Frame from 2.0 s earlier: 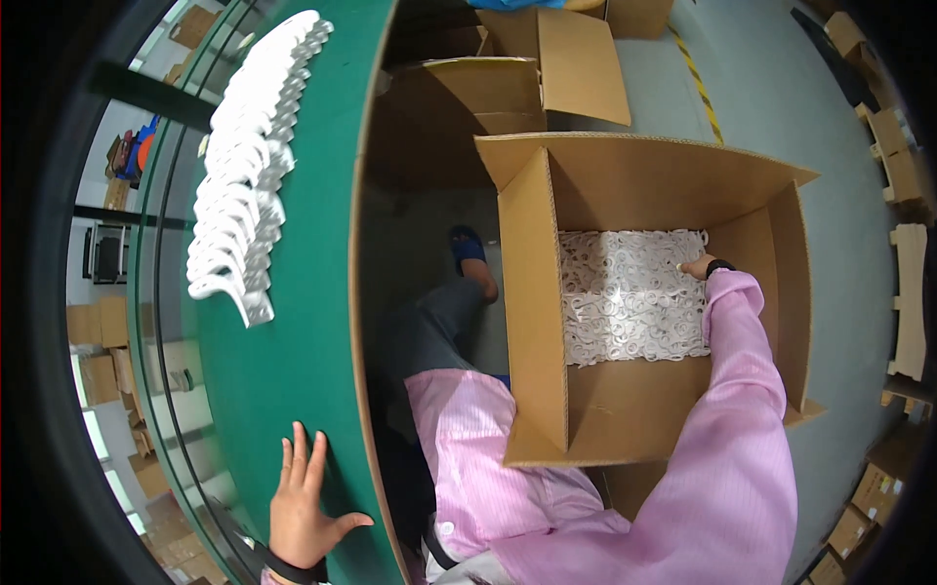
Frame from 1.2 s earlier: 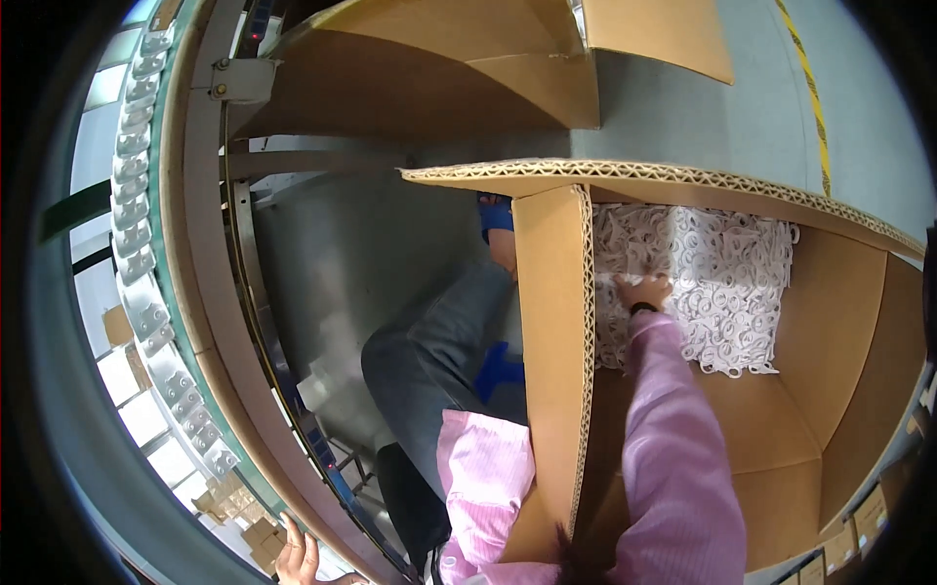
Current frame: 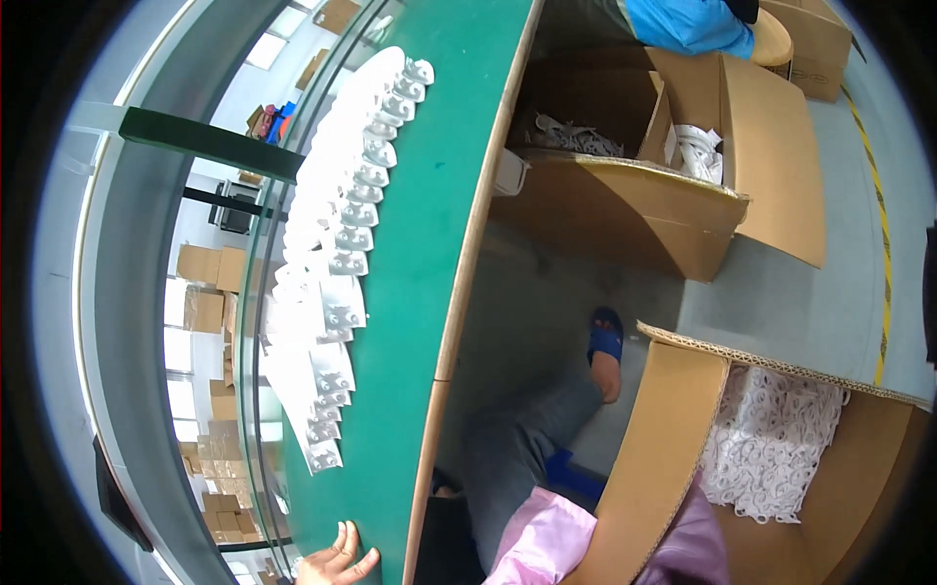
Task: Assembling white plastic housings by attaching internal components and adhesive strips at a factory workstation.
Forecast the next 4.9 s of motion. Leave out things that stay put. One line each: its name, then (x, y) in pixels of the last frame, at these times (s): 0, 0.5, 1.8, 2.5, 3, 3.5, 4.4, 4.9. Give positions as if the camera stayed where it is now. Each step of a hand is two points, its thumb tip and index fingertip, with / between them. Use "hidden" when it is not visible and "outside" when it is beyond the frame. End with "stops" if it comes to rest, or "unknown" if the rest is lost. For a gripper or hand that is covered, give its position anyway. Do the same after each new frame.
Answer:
bunch of white ring brackets: hidden hidden (688, 517) (381, 447) (388, 478) (339, 511) stops
curved white plastic housing: hidden hidden (315, 523) (315, 523) (315, 523) (289, 512) outside outside
white ring bracket: hidden hidden hidden hidden (383, 535) (380, 535) (412, 561) (427, 558)
left hand: outside/(375, 547) outside/(380, 547) outside outside (299, 560)/(285, 540) (280, 523)/(279, 515) outside outside
right hand: (620, 418)/(637, 403) (663, 431)/(664, 431) outside/(542, 476) (329, 478)/(323, 431) (334, 500)/(339, 479) (344, 559)/(321, 552) (362, 570)/(352, 570) outside/(365, 576)

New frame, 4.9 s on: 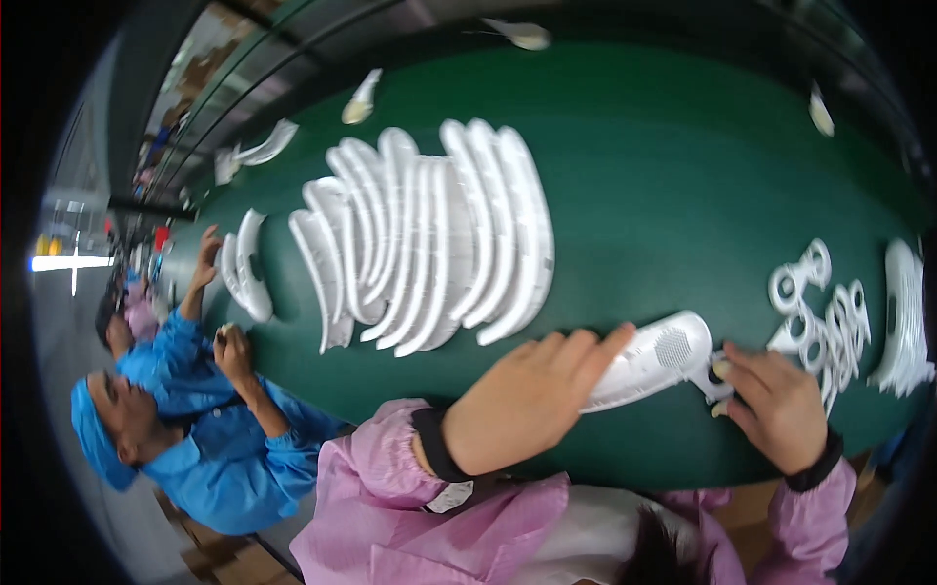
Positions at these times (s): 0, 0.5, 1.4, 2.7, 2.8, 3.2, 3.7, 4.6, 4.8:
curved white plastic housing: (644, 363) (645, 367) (624, 373) (611, 349) (592, 335) (619, 354) (738, 366) (890, 300) (895, 302)
white ring bracket: (712, 380) (725, 386) (665, 345) (636, 312) (634, 307) (628, 292) hidden hidden hidden
left hand: (565, 400)/(622, 326) (581, 396)/(629, 325) (591, 429)/(606, 311) (575, 385)/(603, 326) (567, 372)/(593, 314) (576, 397)/(608, 332) (638, 480)/(701, 380) (506, 279)/(500, 210) (490, 261)/(475, 190)
right hand: (730, 414)/(729, 372) (745, 405)/(731, 377) (682, 379)/(682, 351) (656, 368)/(655, 352) (644, 361)/(640, 344) (655, 383)/(674, 349) (737, 408)/(783, 336) (891, 326)/(914, 296) (854, 344)/(879, 297)

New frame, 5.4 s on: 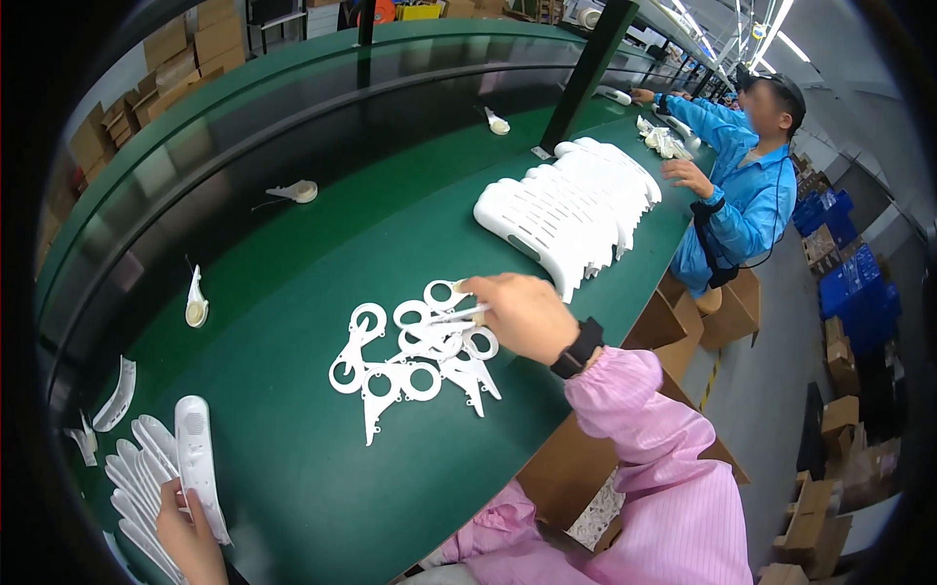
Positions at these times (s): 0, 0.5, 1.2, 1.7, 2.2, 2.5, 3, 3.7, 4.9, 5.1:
curved white plastic housing: (199, 465) (329, 477) (332, 494) (337, 496) (294, 456) (314, 445) (525, 239) (520, 244) stops
white ring bracket: (457, 314) (429, 352) (338, 455) (347, 459) hidden hidden hidden hidden hidden hidden
curved white plastic housing: (119, 395) (119, 395) (119, 395) (119, 395) (119, 395) (119, 395) (119, 395) (203, 291) (320, 479) (320, 479)
white ring bracket: (444, 295) (444, 295) (444, 295) (444, 295) (444, 295) (444, 295) (444, 295) (459, 290) (266, 549) outside
left hand: (191, 494)/(181, 482) (294, 518)/(288, 483) (358, 540)/(291, 469) (353, 547)/(321, 485) (339, 539)/(262, 471) (394, 566)/(323, 479) (300, 536)/(271, 478) (189, 310)/(169, 276) (274, 562)/(262, 530) outside
right hand: (490, 310)/(467, 291) (466, 347)/(445, 335) (362, 480)/(347, 463) (384, 495)/(360, 473) (341, 492)/(324, 434) (394, 466)/(358, 396) (553, 256)/(561, 217) (479, 301)/(455, 247) (321, 549)/(266, 489) (452, 381)/(416, 339)

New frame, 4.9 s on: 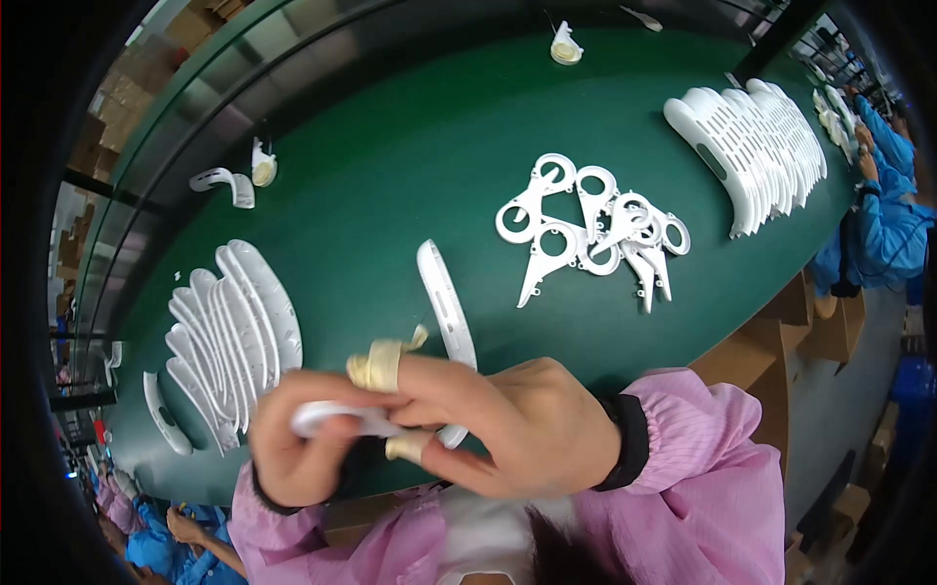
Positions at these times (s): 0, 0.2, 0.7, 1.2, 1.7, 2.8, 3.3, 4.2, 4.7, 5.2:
curved white plastic housing: (447, 314) (447, 314) (447, 314) (447, 314) (447, 314) (447, 314) (391, 329) (388, 363) (399, 357) (378, 366)
white ring bracket: (348, 420) (244, 514) (302, 549) (348, 570) hidden hidden hidden hidden hidden hidden
white ring bracket: (630, 222) (630, 222) (622, 219) (632, 238) (467, 500) hidden hidden hidden hidden hidden
white ring bracket: (594, 193) (594, 193) (594, 193) (594, 193) (594, 193) (682, 102) (686, 283) (471, 354) stops
left hand: (352, 438)/(348, 393) (224, 492)/(228, 488) (341, 549)/(341, 551) (342, 559)/(341, 553) (459, 518)/(479, 476) (308, 582)/(330, 584) (435, 416)/(413, 339) (432, 449)/(399, 362) (430, 449)/(423, 376) (428, 438)/(417, 371)
right hand: (424, 429)/(388, 338) (629, 259)/(611, 199) (657, 228)/(622, 191) (681, 251)/(662, 221) (502, 487)/(458, 482) (700, 119)/(681, 102) (713, 295)/(715, 275) (498, 386)/(483, 359) (490, 415)/(475, 370) (503, 396)/(484, 382)

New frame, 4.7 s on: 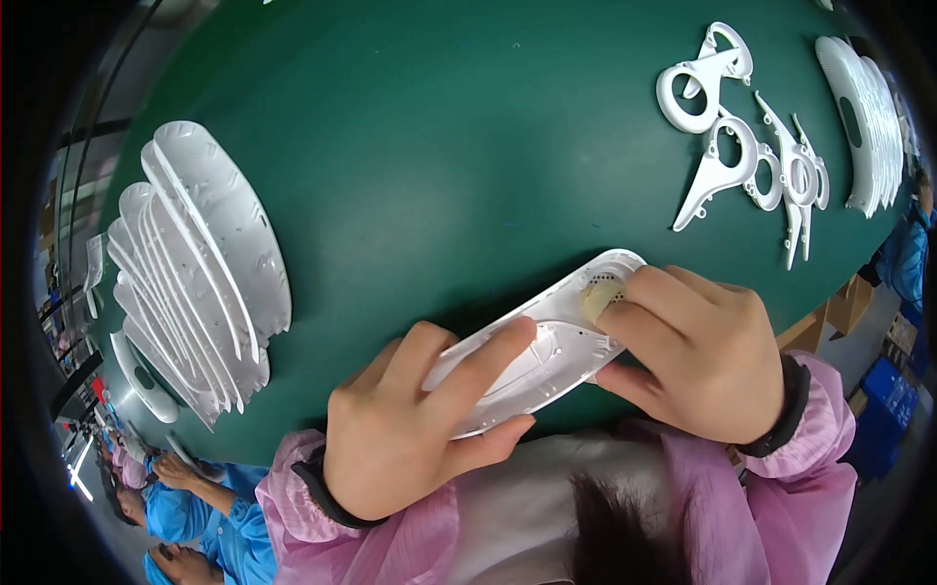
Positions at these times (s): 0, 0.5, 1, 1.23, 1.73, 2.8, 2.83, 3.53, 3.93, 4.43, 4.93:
curved white plastic housing: (534, 351) (518, 357) (527, 276) (603, 216) (838, 108) (875, 125) stops
curved white plastic housing: hidden hidden hidden hidden hidden hidden hidden (498, 248) (505, 275) (443, 371) (432, 338)
white ring bracket: (694, 91) (694, 91) (694, 91) (694, 91) (694, 91) (694, 91) (694, 91) (694, 91) (704, 96) (589, 445) (479, 484)
left hand: (510, 426)/(519, 327) (515, 417)/(508, 318) (515, 441)/(448, 298) (558, 489)/(587, 369) (508, 413)/(526, 332) (533, 410)/(556, 336) (535, 410)/(560, 333) (449, 339)/(448, 286) (430, 327)/(421, 268) (415, 410)/(393, 322) (387, 407)/(357, 395)
right hand: (603, 383)/(608, 326) (626, 358)/(618, 347) (593, 408)/(632, 251) (610, 346)/(640, 202) (857, 154)/(851, 120) unknown

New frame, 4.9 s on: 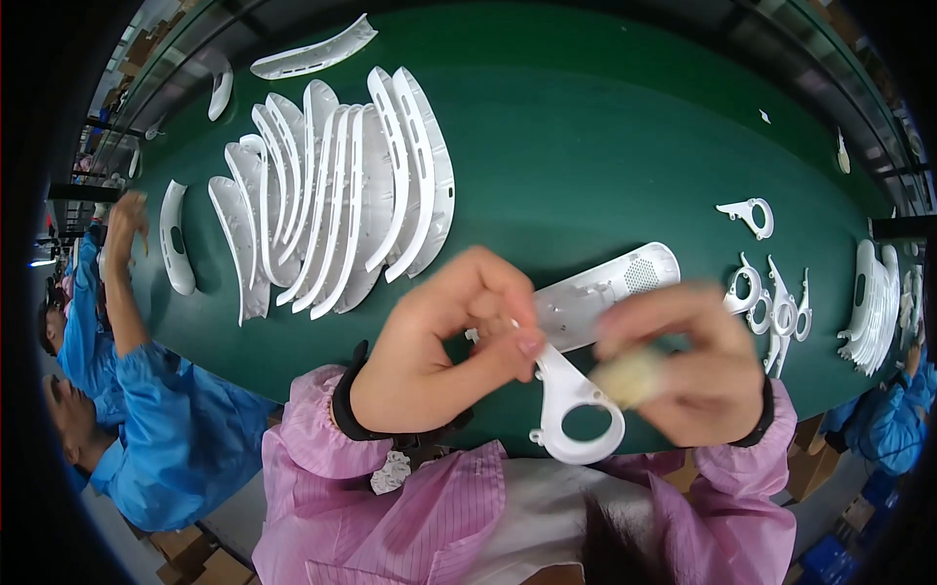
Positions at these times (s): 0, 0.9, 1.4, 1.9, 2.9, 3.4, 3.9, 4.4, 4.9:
curved white plastic housing: (593, 297) (585, 287) (599, 308) (604, 311) (604, 314) (610, 316) (617, 318) (603, 307) (599, 313)
white ring bracket: (571, 405) (623, 302) (644, 283) (643, 274) (640, 273) (641, 280) (646, 288) (639, 275) (643, 283)
left hand: (532, 335)/(518, 319) (560, 348)/(561, 262) (557, 393)/(557, 277) (558, 397)/(587, 280) (561, 384)/(603, 271) (573, 379)/(616, 288) (545, 387)/(591, 310) (556, 374)/(593, 291) (545, 368)/(570, 292)
right hand: (617, 381)/(601, 386) (651, 341)/(655, 319) (670, 309)/(674, 282) (627, 339)/(655, 294) (650, 305)/(656, 299) (630, 368)/(660, 312) (656, 360)/(666, 318) (651, 325)/(627, 291) (662, 326)/(645, 307)

